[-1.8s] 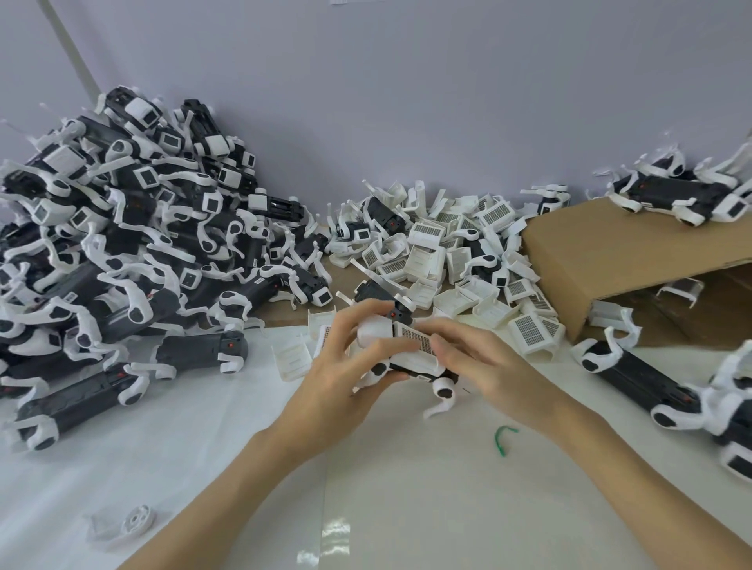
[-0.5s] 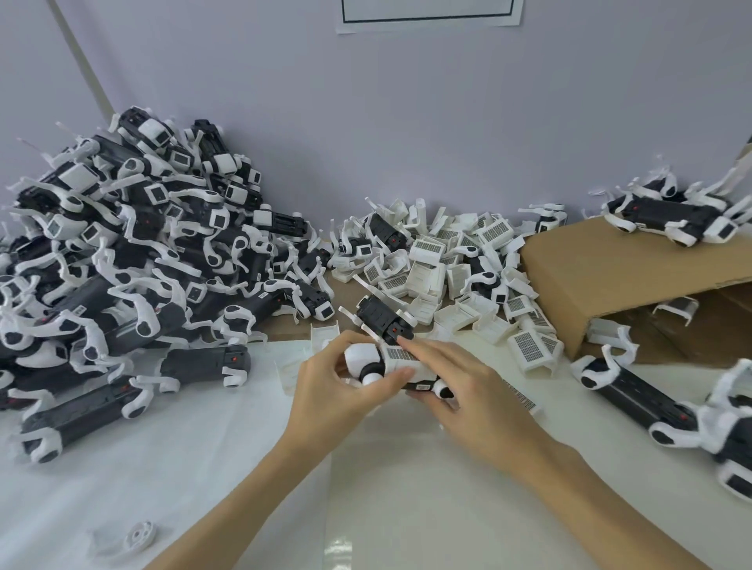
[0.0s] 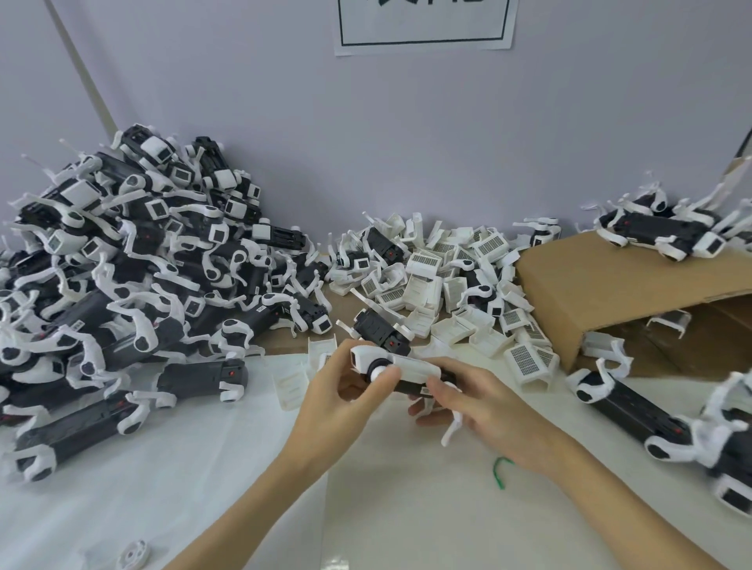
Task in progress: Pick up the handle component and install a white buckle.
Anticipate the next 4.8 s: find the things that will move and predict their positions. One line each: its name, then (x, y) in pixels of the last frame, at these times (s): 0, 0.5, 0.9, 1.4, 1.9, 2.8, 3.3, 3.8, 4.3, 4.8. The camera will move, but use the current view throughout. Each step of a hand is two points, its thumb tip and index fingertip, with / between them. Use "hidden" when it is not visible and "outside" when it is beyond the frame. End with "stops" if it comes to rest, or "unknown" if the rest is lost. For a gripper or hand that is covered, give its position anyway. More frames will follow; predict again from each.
black and white robot dog body: (403, 373) (424, 380) (461, 308) hidden hidden hidden hidden hidden hidden hidden
black and white robot dog body: (381, 331) (381, 331) (381, 331) (381, 331) (386, 318) (426, 370) (428, 371) (432, 381) (427, 365) (427, 362)
left hand: (388, 361)/(391, 364) (391, 362)/(412, 356) (342, 354)/(366, 340) (365, 374)/(374, 368) (415, 328)/(412, 328) (385, 359)/(388, 333) (407, 390)/(388, 337) (400, 402)/(403, 343) (397, 379)/(390, 353) (387, 374)/(399, 354)
right hand: (425, 374)/(407, 364) (437, 352)/(404, 373) (475, 308)/(451, 319) (499, 326)/(466, 335) (479, 346)/(454, 351) (462, 343)/(439, 352) (468, 351)/(439, 339) (452, 362)/(441, 364) (451, 369)/(439, 342) (444, 371)/(448, 352)

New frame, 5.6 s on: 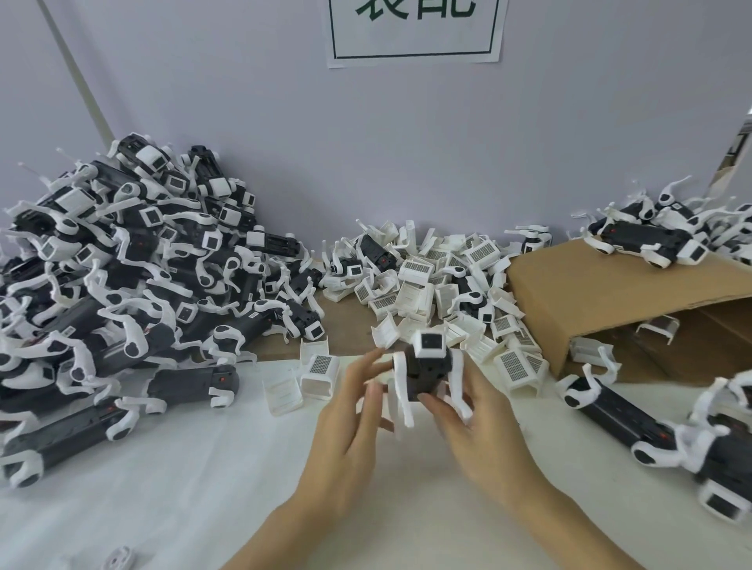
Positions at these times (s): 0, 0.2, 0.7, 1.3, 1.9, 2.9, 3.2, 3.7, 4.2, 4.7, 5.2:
black and white robot dog body: (428, 367) (418, 382) (400, 384) (410, 380) (394, 373) (378, 385) (394, 386) (401, 378) (367, 384) (379, 390) (387, 396)
white vented buckle cover: (447, 366) (447, 366) (447, 366) (447, 366) (447, 366) (447, 366) (447, 366) (447, 366) (447, 366) (464, 392) (477, 365)
left hand: (382, 376)/(396, 348) (399, 395)/(406, 346) (366, 366)/(394, 357) (405, 393)/(391, 366) (356, 356)/(371, 348) (379, 383)/(353, 359) (395, 412)/(371, 350) (403, 390)/(394, 359) (371, 377)/(326, 341) (379, 382)/(351, 367) (387, 392)/(365, 375)
right hand: (420, 392)/(421, 356) (412, 402)/(409, 370) (433, 406)/(408, 362) (415, 403)/(414, 349) (411, 404)/(418, 351) (405, 410)/(407, 363) (418, 413)/(417, 351) (433, 393)/(424, 362) (468, 373)/(450, 339) (454, 395)/(453, 373) (479, 361)/(478, 343)

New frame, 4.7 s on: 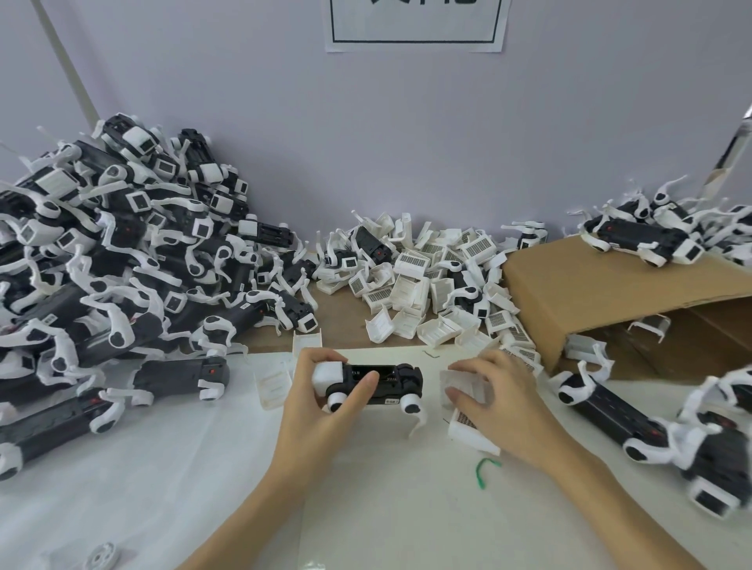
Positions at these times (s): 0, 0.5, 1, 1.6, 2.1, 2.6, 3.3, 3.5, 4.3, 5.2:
black and white robot dog body: (374, 384) (381, 391) (392, 400) (391, 393) (405, 397) (394, 418) (406, 397) (411, 405) (396, 391) (396, 397)
white vented buckle cover: (462, 388) (479, 360) (428, 374) (397, 387) (402, 395) (397, 419) (404, 392) (411, 395) (400, 389) (404, 400)
left hand: (374, 376)/(345, 361) (382, 386)/(360, 369) (365, 378)/(373, 372) (387, 394)/(372, 366) (391, 397)/(378, 358) (386, 390)/(388, 379) (405, 407)/(391, 358) (409, 420)/(402, 381) (393, 404)/(394, 375) (393, 397)/(382, 353)
right hand: (448, 390)/(448, 368) (475, 357)/(474, 338) (431, 377)/(416, 363) (417, 385)/(407, 347) (399, 410)/(409, 376) (413, 390)/(397, 376) (426, 375)/(425, 355) (431, 365)/(410, 368) (412, 402)/(402, 361) (412, 397)/(399, 382)

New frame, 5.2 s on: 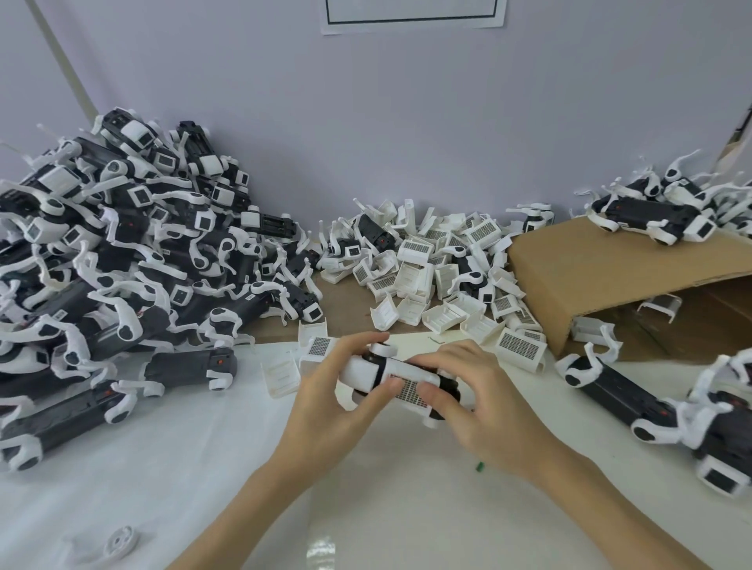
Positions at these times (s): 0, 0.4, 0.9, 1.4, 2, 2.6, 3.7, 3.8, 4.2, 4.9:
black and white robot dog body: (399, 382) (407, 373) (403, 381) (398, 354) (681, 188) stops
black and white robot dog body: (303, 302) (303, 302) (303, 302) (303, 302) (303, 302) (301, 274) (402, 359) (402, 349) (391, 354) (383, 361)
white vented buckle cover: (409, 385) (426, 367) (415, 360) (403, 353) hidden hidden hidden hidden hidden hidden
left hand: (398, 382)/(386, 340) (423, 401)/(380, 359) (449, 408)/(386, 371) (366, 351)/(380, 343) (374, 367)/(377, 381) (341, 289)/(317, 276) (389, 369)/(335, 306) (375, 364)/(335, 310) (354, 349)/(370, 345) (344, 333)/(362, 351)
right hand: (417, 382)/(404, 368) (444, 351)/(418, 334) (432, 367)/(405, 349) (414, 377)/(415, 361) (505, 249)/(467, 268) (456, 308)/(433, 320) (440, 339)/(420, 347) (450, 335)/(424, 342) (432, 345)/(420, 348) (447, 403)/(417, 345)

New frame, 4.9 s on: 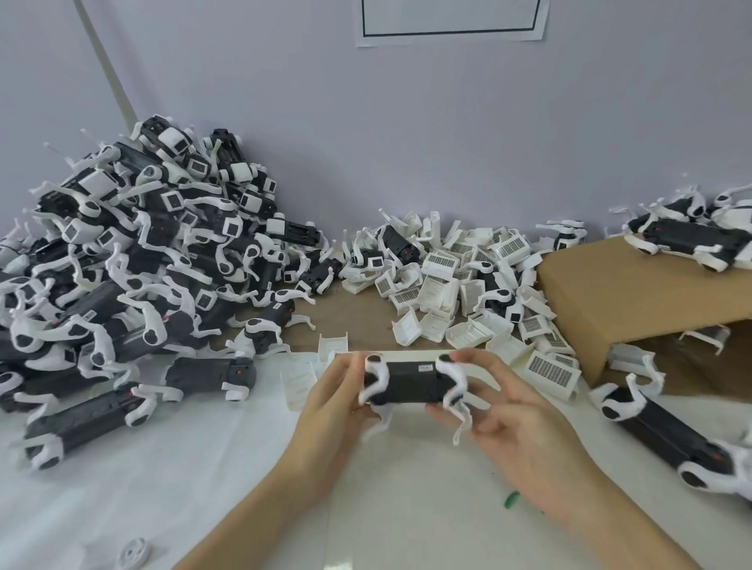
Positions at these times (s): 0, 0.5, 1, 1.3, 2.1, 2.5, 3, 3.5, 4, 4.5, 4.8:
black and white robot dog body: (409, 382) (412, 383) (423, 393) (439, 402) (419, 391) (418, 392) (414, 383) (431, 407) (412, 388) (356, 366) (373, 381)
left hand: (369, 350)/(386, 369) (384, 371)/(399, 370) (454, 414)/(419, 373) (457, 406)/(438, 381) (412, 430)/(395, 356) (414, 427)/(390, 364) (410, 417)/(388, 364) (446, 424)/(427, 363) (417, 399)/(385, 358) (342, 356)/(328, 356) (363, 371)/(347, 363)
right hand: (474, 430)/(444, 366) (445, 384)/(443, 353) (427, 428)/(421, 368) (442, 416)/(423, 371) (438, 431)/(453, 362) (441, 421)/(451, 349) (445, 410)/(447, 343) (447, 429)/(422, 373) (437, 415)/(439, 369) (491, 359)/(471, 337) (469, 349)/(469, 344)

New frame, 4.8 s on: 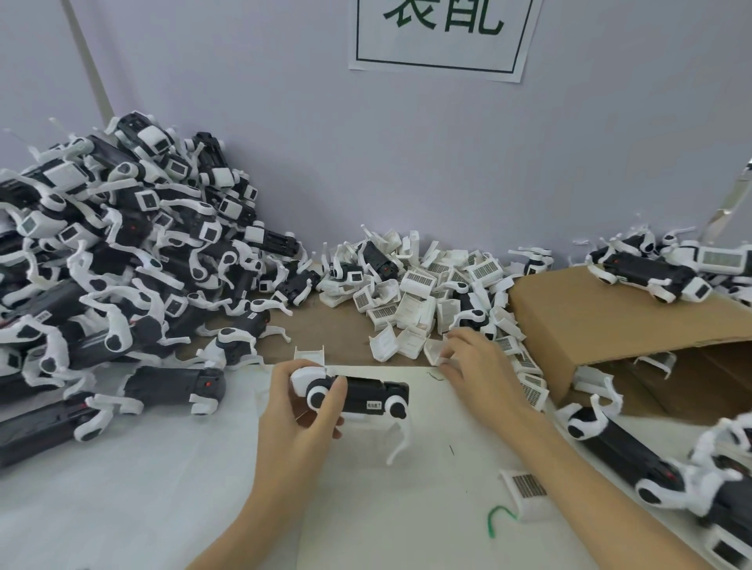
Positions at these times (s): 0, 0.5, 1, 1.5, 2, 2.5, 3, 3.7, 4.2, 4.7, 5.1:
black and white robot dog body: (354, 395) (357, 397) (391, 411) (393, 427) (382, 426) (401, 429) (399, 418) (404, 424) (389, 415) (392, 421) (395, 415)
white vented buckle cover: (436, 350) (467, 372) (470, 373) (421, 425) (411, 421) (419, 424) (409, 424) (412, 424) (392, 402) (401, 413) (408, 414)
left hand: (343, 384)/(326, 376) (342, 387)/(327, 372) (386, 416)/(366, 377) (397, 458)/(386, 394) (405, 454)/(380, 398) (400, 440)/(379, 382) (388, 425)/(383, 375) (398, 428)/(381, 361) (383, 421)/(384, 391) (395, 432)/(394, 396) (399, 432)/(401, 399)
right hand: (445, 366)/(445, 361) (465, 361)/(478, 362) (452, 367)/(442, 363) (394, 456)/(387, 374) (403, 470)/(386, 408) (423, 402)/(436, 444) (400, 438)/(397, 400) (415, 405)/(409, 399) (396, 439)/(393, 390) (394, 446)/(390, 397) (411, 434)/(403, 399)

